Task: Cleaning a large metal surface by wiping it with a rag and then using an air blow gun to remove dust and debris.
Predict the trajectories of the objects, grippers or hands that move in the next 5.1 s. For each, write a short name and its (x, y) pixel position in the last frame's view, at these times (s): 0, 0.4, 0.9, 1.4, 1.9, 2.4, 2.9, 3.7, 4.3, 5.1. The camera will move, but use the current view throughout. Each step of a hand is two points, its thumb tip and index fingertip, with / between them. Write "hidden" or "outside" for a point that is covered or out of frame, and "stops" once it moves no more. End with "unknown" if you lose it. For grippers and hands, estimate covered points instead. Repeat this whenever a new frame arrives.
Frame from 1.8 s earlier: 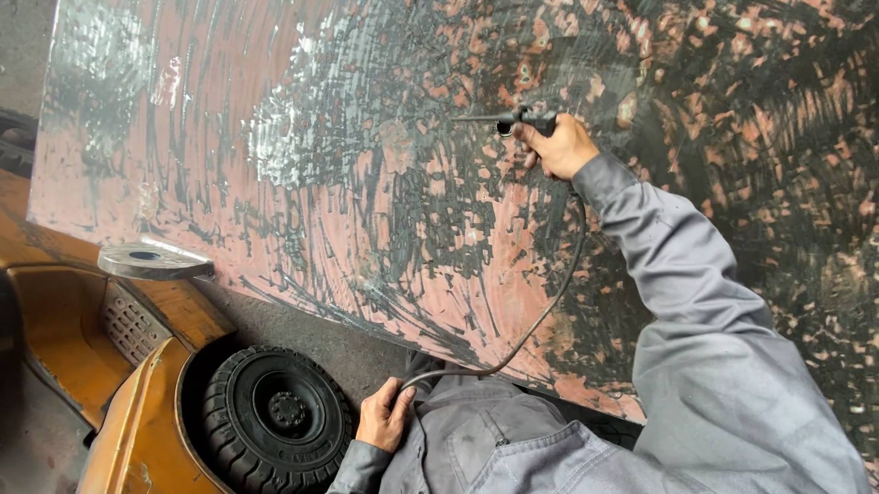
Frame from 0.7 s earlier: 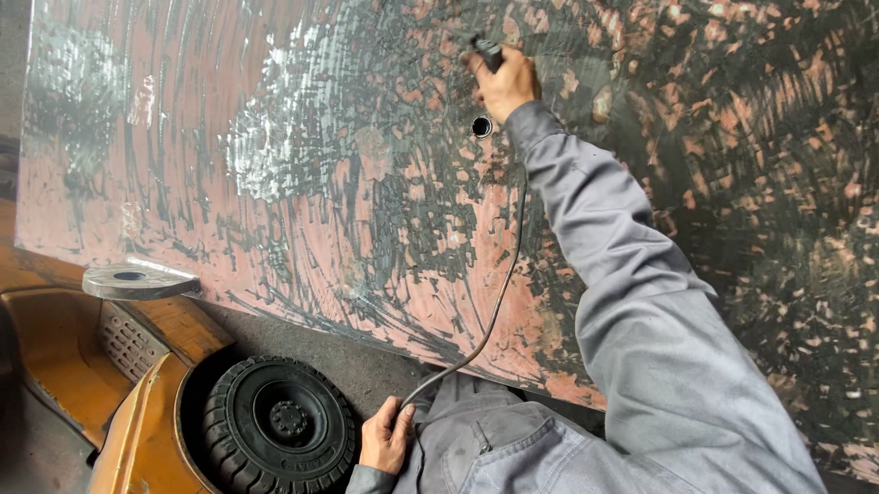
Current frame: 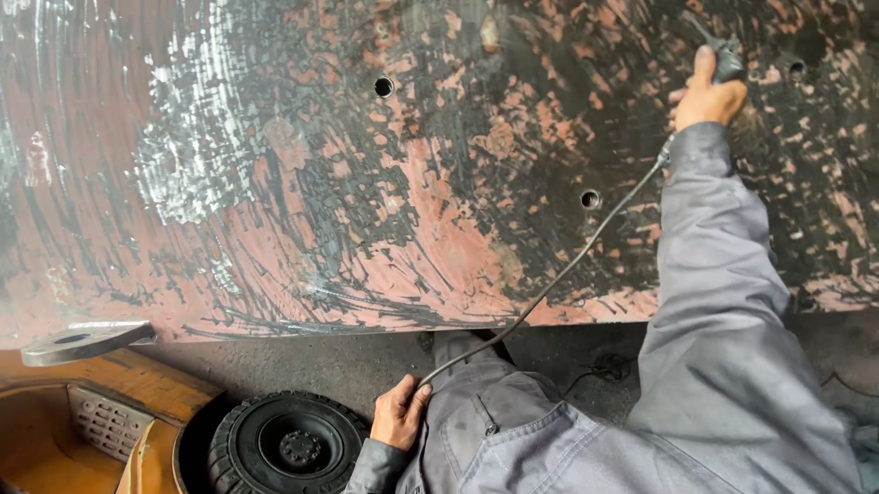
grey air blow gun with long nozzle: (724, 60) (642, 220) (661, 265) (818, 206) (780, 264) (818, 401) outside outside outside outside
thin dark air hose: (552, 285) (558, 405) (593, 433) (730, 381) (777, 414) (818, 480) outside outside outside outside
left hand: (426, 387)/(416, 392) (437, 442)/(429, 444) (469, 468)/(461, 467) (603, 432)/(590, 432) (644, 449)/(632, 453) outside outside outside outside outside
right hand: (700, 47)/(688, 83) (620, 222)/(617, 227) (642, 265)/(635, 276) (799, 203)/(784, 223) (758, 276)/(751, 285) (811, 411)/(810, 403) outside outside outside outside

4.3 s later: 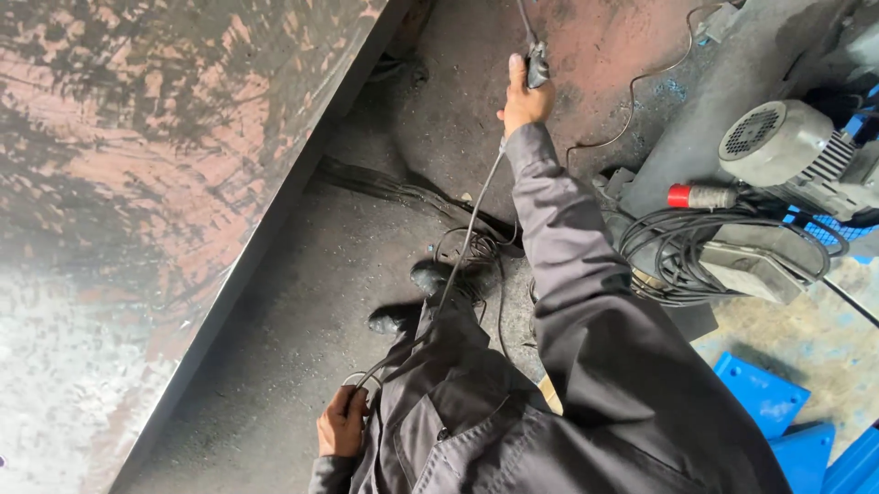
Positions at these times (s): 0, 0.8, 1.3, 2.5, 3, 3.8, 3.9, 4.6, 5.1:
grey air blow gun with long nozzle: (537, 62) (459, 155) (563, 17) (499, 131) (496, 139) (504, 111) (508, 99) (479, 70) (478, 67)
thin dark air hose: (449, 281) (442, 345) (557, 173) (450, 156) (450, 161) (473, 138) (470, 128) (461, 120) (463, 121)
left hand: (361, 394)/(360, 394) (359, 367)/(358, 367) (472, 235)/(467, 238) (417, 14)/outside (414, 8)/outside (416, 3)/(417, 1) (417, 4)/(419, 3) (416, 15)/(408, 4) (416, 13)/(414, 9)
right hand: (507, 65)/(507, 79) (448, 154)/(447, 166) (554, 13)/(547, 32) (496, 127)/(484, 131) (490, 136)/(483, 140) (497, 107)/(489, 113) (503, 93)/(495, 99) (472, 78)/(466, 70) (470, 74)/(466, 67)

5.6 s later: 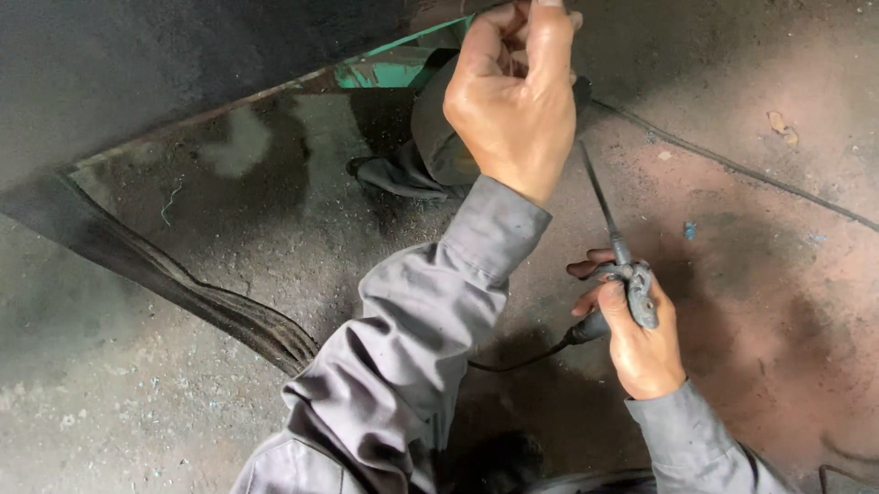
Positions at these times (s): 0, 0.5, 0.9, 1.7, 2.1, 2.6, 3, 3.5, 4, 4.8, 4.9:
grey air blow gun with long nozzle: (632, 279) (615, 273) (599, 271) (595, 268) (591, 267) (578, 261) (577, 261) (670, 248) (680, 246) (636, 290) (637, 286)
thin dark air hose: (515, 366) (510, 367) (509, 366) (513, 369) (511, 365) (508, 362) (513, 361) (509, 315) (480, 356) (461, 344) (466, 346)
left hand: outside/(554, 16) (554, 34)/(545, 47) (539, 19)/(544, 16) (533, 24)/(552, 28) (548, 39)/(537, 19) (534, 10)/(543, 25) (533, 4)/(537, 25) (514, 37)/(526, 32) (499, 69)/(517, 43) (474, 30)/(497, 31) (470, 27)/(489, 31)
right hand: (608, 282)/(594, 261) (590, 274)/(579, 255) (576, 278)/(565, 259) (575, 279)/(565, 262) (569, 275)/(560, 256) (556, 272)/(549, 257) (557, 272)/(550, 255) (663, 271)/(619, 216) (642, 247)/(638, 216) (599, 307)/(604, 260) (599, 302)/(603, 256)

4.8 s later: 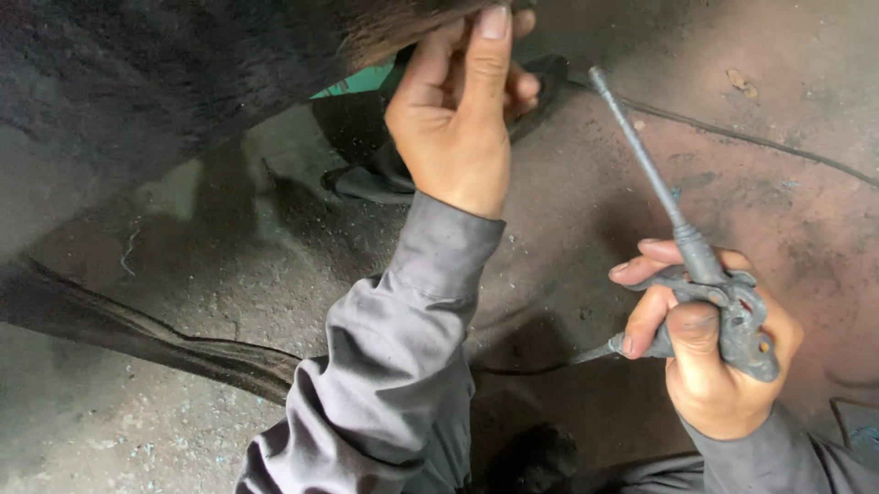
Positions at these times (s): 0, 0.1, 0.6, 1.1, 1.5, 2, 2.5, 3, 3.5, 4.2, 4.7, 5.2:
grey air blow gun with long nozzle: (714, 285) (711, 281) (679, 266) (650, 253) (638, 250) (643, 273) (622, 259) (625, 254) (628, 261) (622, 256) (625, 260) (620, 268)
thin dark air hose: (525, 372) (529, 373) (535, 360) (539, 335) (532, 335) (532, 368) (538, 365) (543, 363) (544, 371) (536, 364) stops
left hand: (494, 25)/(513, 24) (490, 23)/(503, 24) (428, 43)/(444, 51) (414, 47)/(421, 49) (451, 51)/(450, 42) (529, 18)/(528, 11) (528, 22)/(539, 24) (515, 31)/(528, 25) (517, 44)/(521, 30) (516, 41)/(524, 30) (509, 26)/(530, 34) (497, 39)/(520, 28)
right hand: (686, 313)/(659, 254) (681, 306)/(655, 250) (656, 283)/(632, 242) (633, 275)/(605, 281) (616, 262)/(601, 234) (617, 287)/(600, 254) (601, 275)/(584, 248) (605, 270)/(589, 246) (605, 270)/(590, 249) (596, 264)/(583, 244) (596, 272)/(585, 249) (589, 282)/(581, 256)

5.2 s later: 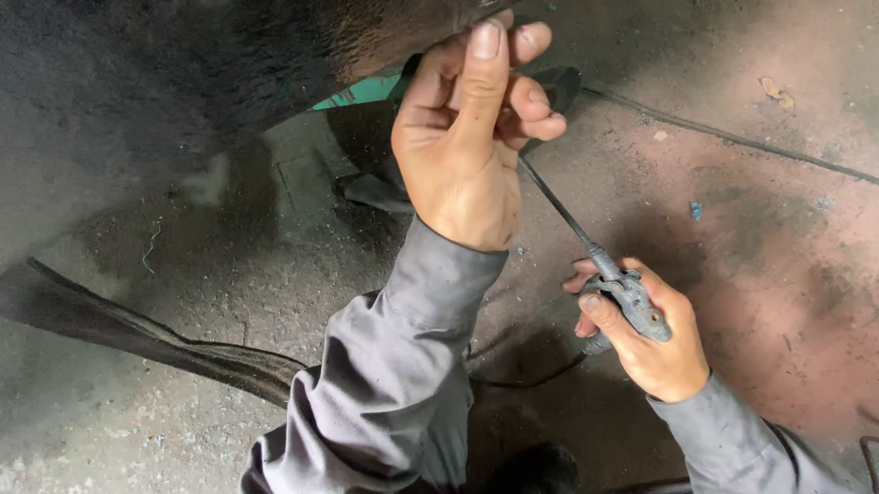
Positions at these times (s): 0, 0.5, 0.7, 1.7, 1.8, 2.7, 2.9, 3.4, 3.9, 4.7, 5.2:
grey air blow gun with long nozzle: (622, 287) (627, 288) (623, 287) (629, 292) (630, 295) (614, 285) (607, 284) (605, 293) (619, 296) (600, 282) (611, 281)
left hand: (477, 49)/(506, 36) (510, 31)/(534, 38) (498, 47)/(518, 53) (475, 45)/(509, 34) (479, 39)/(510, 32) (481, 54)/(505, 44) (476, 55)/(502, 56) (477, 58)/(493, 59) (508, 56)/(519, 38) (495, 41)/(510, 54) (491, 43)/(511, 44)

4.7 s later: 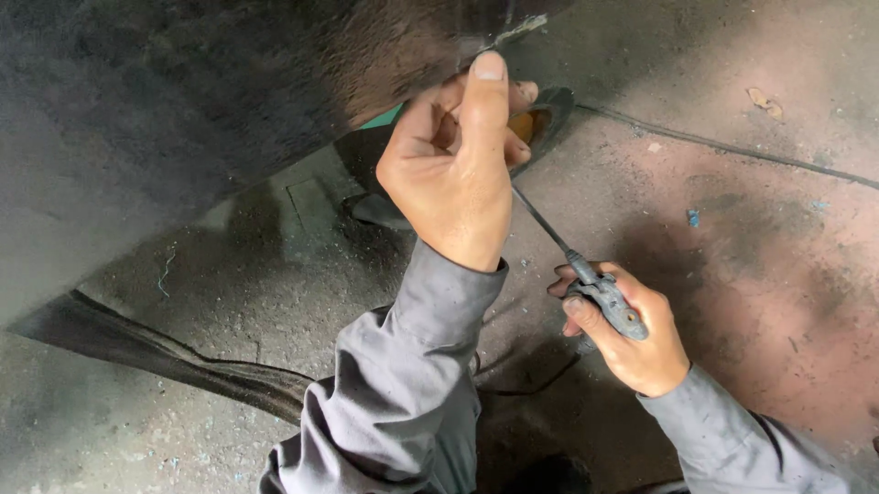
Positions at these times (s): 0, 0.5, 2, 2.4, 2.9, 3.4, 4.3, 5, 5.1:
thin dark air hose: (530, 392) (533, 385) (533, 382) (531, 372) (534, 379) (535, 385) (544, 390) (550, 395) (549, 398)
left hand: (485, 72)/(499, 82) (482, 73)/(500, 72) (500, 67)/(512, 55) (501, 58)/(521, 72) (510, 67)/(510, 55) (506, 100)/(513, 53) (496, 108)/(489, 57) (462, 111)/(473, 63) (462, 109)/(472, 64)

